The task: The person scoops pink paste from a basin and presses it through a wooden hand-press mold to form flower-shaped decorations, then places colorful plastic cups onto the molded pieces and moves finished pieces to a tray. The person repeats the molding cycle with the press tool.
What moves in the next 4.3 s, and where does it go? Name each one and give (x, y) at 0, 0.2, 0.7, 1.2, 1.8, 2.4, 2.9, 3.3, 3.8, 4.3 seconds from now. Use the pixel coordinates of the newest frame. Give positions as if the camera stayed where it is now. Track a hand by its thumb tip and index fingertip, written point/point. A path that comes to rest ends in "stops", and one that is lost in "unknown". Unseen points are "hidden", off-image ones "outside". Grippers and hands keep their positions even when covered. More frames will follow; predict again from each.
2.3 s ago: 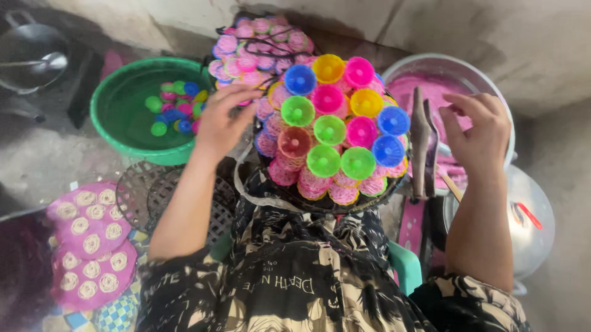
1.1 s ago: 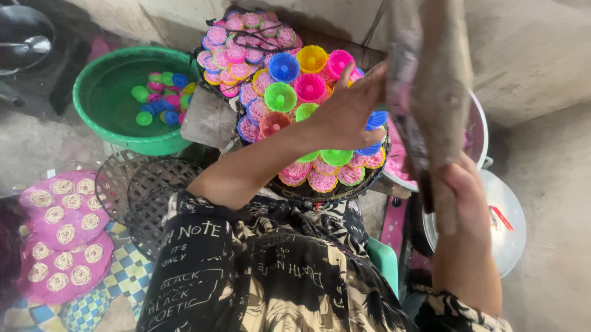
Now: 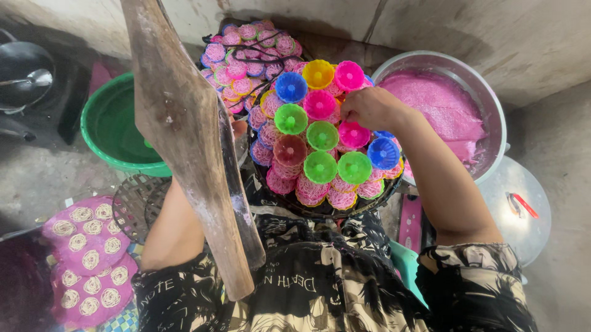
wooden press half with metal barrel: (224, 148) (222, 150) (286, 88) (480, 78) (511, 143) (486, 141) (476, 144) (471, 146) stops
wooden press half with plunger: (175, 124) (177, 125) (321, 81) (545, 70) (579, 153) (546, 140) (532, 141) (524, 143) (518, 141) (516, 145)
left hand: (238, 128)/(230, 92) (239, 129)/(233, 94) (301, 81)/(291, 73) (379, 80)/(386, 64) (360, 95)/(364, 90) (362, 97)/(363, 90) (363, 97)/(364, 91) (364, 99)/(364, 93) (370, 93)/(369, 89) (362, 99)/(362, 93)
right hand: (350, 121)/(344, 119) (350, 121)/(343, 118) (385, 119)/(345, 116) (557, 154)/(474, 122) (579, 236)/(494, 180) (550, 224)/(473, 179) (542, 222)/(468, 183) (536, 225)/(464, 185) (528, 220)/(462, 182) (527, 221)/(460, 182)

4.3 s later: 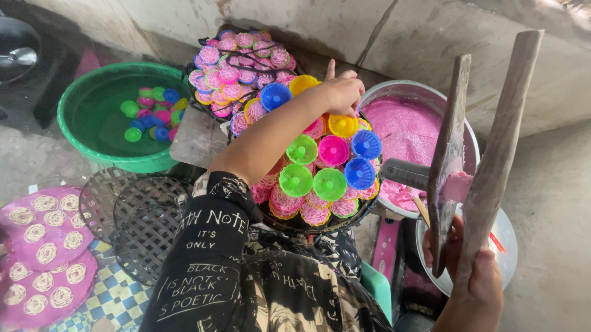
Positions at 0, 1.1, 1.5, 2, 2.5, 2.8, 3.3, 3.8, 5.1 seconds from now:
wooden press half with metal barrel: (446, 177) (423, 161) (353, 129) (367, 120) (358, 109) (363, 118) (362, 121) (341, 109) (348, 155)
wooden press half with plunger: (489, 180) (469, 156) (391, 114) (390, 102) (379, 95) (380, 107) (382, 113) (361, 96) (501, 196)
left hand: (351, 120)/(352, 114) (366, 60)/(379, 40) outside (270, 10)/outside outside (273, 10)/outside (273, 10)/outside outside (356, 172)/(377, 147)
right hand: (495, 255)/(436, 210) (483, 229)/(420, 195) (445, 155)/(388, 159) (438, 128)/(417, 151) (423, 124)/(416, 150) (424, 137)/(416, 161) (419, 142)/(414, 164) (397, 143)/(385, 148) outside/(589, 237)

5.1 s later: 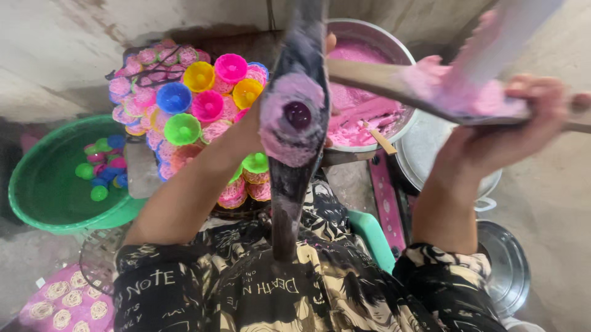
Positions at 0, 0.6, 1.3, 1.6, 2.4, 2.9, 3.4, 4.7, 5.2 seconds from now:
wooden press half with metal barrel: (295, 120) (268, 107) (233, 113) (244, 112) (270, 117) (281, 121) (301, 110) (300, 108) (351, 98)
wooden press half with plunger: (452, 92) (366, 97) (344, 104) (350, 107) (361, 110) (360, 116) (366, 118) (356, 133) (376, 133)
wooden paste spatula: (380, 139) hidden hidden (392, 126) (414, 138) (409, 144) (404, 150) (427, 122) (420, 64)
left hand: (311, 132)/(318, 100) (280, 93)/(295, 65) (252, 105)/(269, 73) (262, 110)/(279, 77) (282, 121)/(301, 86) (291, 127)/(308, 89) (305, 138)/(312, 90) (303, 129)/(293, 85) (354, 102)/(357, 79)
right hand: (552, 94)/(543, 92) (366, 140)/(362, 131) (308, 125)/(305, 124) (352, 138)/(352, 137) (376, 151)/(367, 144) (330, 134)/(327, 127) (369, 157)/(366, 153) (426, 128)/(424, 127) (431, 79)/(415, 70)

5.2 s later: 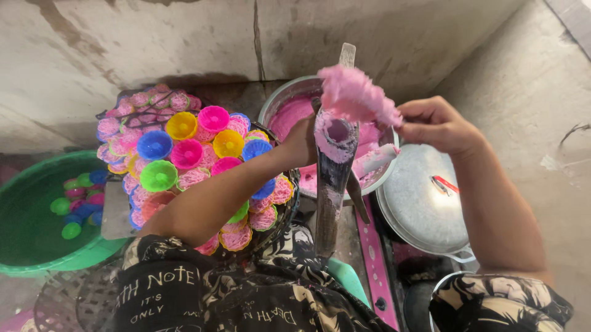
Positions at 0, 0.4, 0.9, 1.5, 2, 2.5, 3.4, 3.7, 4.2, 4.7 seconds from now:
wooden press half with metal barrel: (336, 143) (342, 138) (320, 119) (345, 133) (345, 111) (340, 104) (327, 107) (291, 72) (261, 152) (267, 136)
wooden press half with plunger: (360, 177) (362, 163) (345, 150) (330, 170) (366, 141) (360, 142) (343, 158) (336, 142) (372, 149) (317, 101)
wooden paste spatula: (397, 118) (435, 105) (458, 98) (418, 118) (399, 91) (388, 119) (385, 128) (416, 158) hidden hidden
left hand: (338, 147)/(342, 126) (340, 144)/(339, 125) (321, 121)/(316, 113) (339, 137)/(335, 123) (336, 115)/(332, 106) (330, 103)/(328, 97) (324, 110)/(326, 105) (316, 94)/(317, 75) (276, 175)/(285, 113) (268, 158)/(258, 141)
right hand: (410, 130)/(395, 121) (428, 122)/(421, 99) (442, 105)/(460, 95) (383, 130)/(397, 127) (406, 104)/(409, 97) (387, 124)/(395, 119) (396, 136)/(400, 130) (412, 155)/(420, 147) (373, 171)/(359, 150) (317, 163)/(324, 88)

